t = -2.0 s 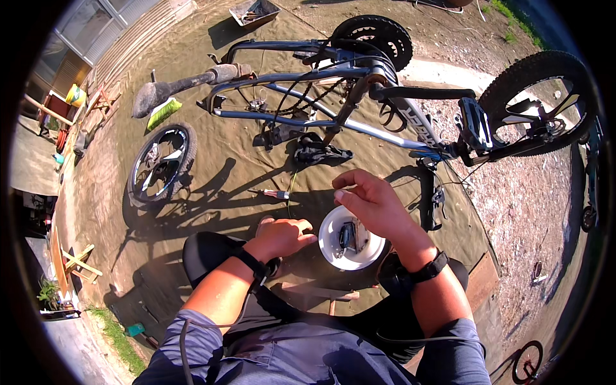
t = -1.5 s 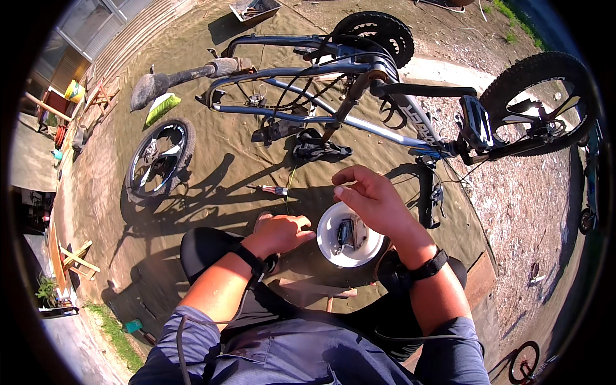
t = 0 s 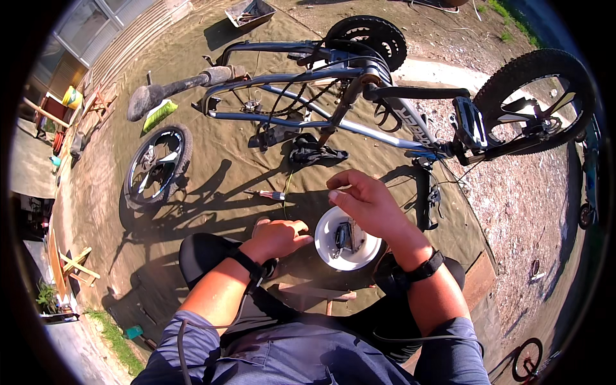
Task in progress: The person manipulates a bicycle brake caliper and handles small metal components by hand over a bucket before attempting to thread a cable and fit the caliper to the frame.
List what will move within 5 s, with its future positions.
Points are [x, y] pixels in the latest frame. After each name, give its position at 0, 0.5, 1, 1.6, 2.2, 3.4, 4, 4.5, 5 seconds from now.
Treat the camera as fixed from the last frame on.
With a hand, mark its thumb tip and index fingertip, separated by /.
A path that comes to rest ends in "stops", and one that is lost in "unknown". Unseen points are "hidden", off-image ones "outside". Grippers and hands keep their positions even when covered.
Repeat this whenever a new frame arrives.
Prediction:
right hand: [333, 197]/[331, 189] [338, 203]/[329, 197] [330, 206]/[328, 198] [335, 202]/[329, 198] [336, 206]/[328, 200] [323, 155]/[343, 128] [321, 117]/[352, 100] [328, 114]/[348, 98] [337, 106]/[353, 92]

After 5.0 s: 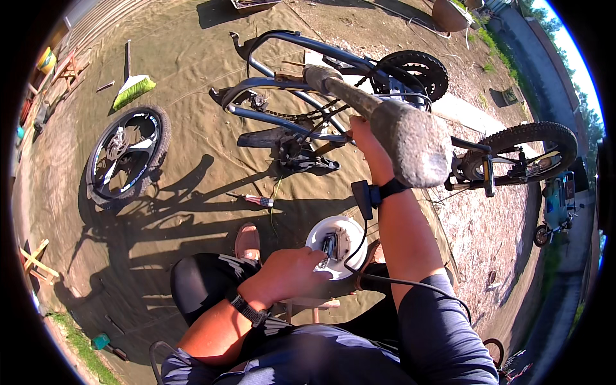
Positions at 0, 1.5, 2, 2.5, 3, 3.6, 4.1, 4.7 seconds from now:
black bicycle crank arm with pedal: [462, 143] [452, 148] stops
right hand: [354, 122]/[369, 109] [357, 139]/[360, 132] [350, 159]/[358, 133] [386, 210]/[386, 193] [408, 199]/[406, 189] [411, 199]/[408, 191] [407, 196]/[405, 188] [407, 196]/[405, 187]

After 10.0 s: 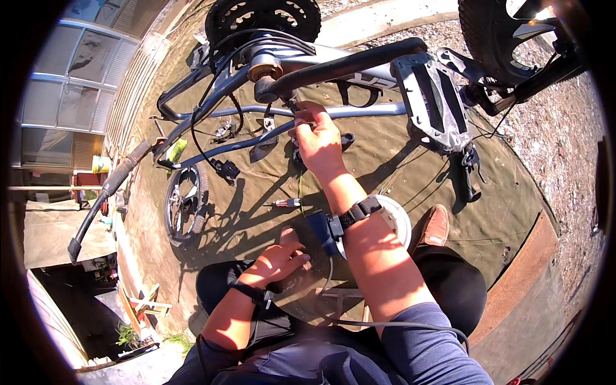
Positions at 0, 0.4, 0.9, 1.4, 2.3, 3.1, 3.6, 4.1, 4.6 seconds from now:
left hand: [307, 258]/[303, 251] [310, 256]/[303, 250] [309, 255]/[302, 248] [308, 258]/[306, 244] [295, 274]/[296, 253] [295, 269]/[293, 252] [292, 271]/[290, 250] [299, 259]/[298, 240] [300, 260]/[300, 243]
right hand: [298, 121]/[299, 105] [296, 124]/[298, 112] [290, 129]/[295, 111] [314, 139]/[318, 125] [487, 173]/[482, 163] [476, 183]/[475, 173] [446, 194]/[446, 192] [453, 201]/[450, 195] [455, 207]/[450, 201]

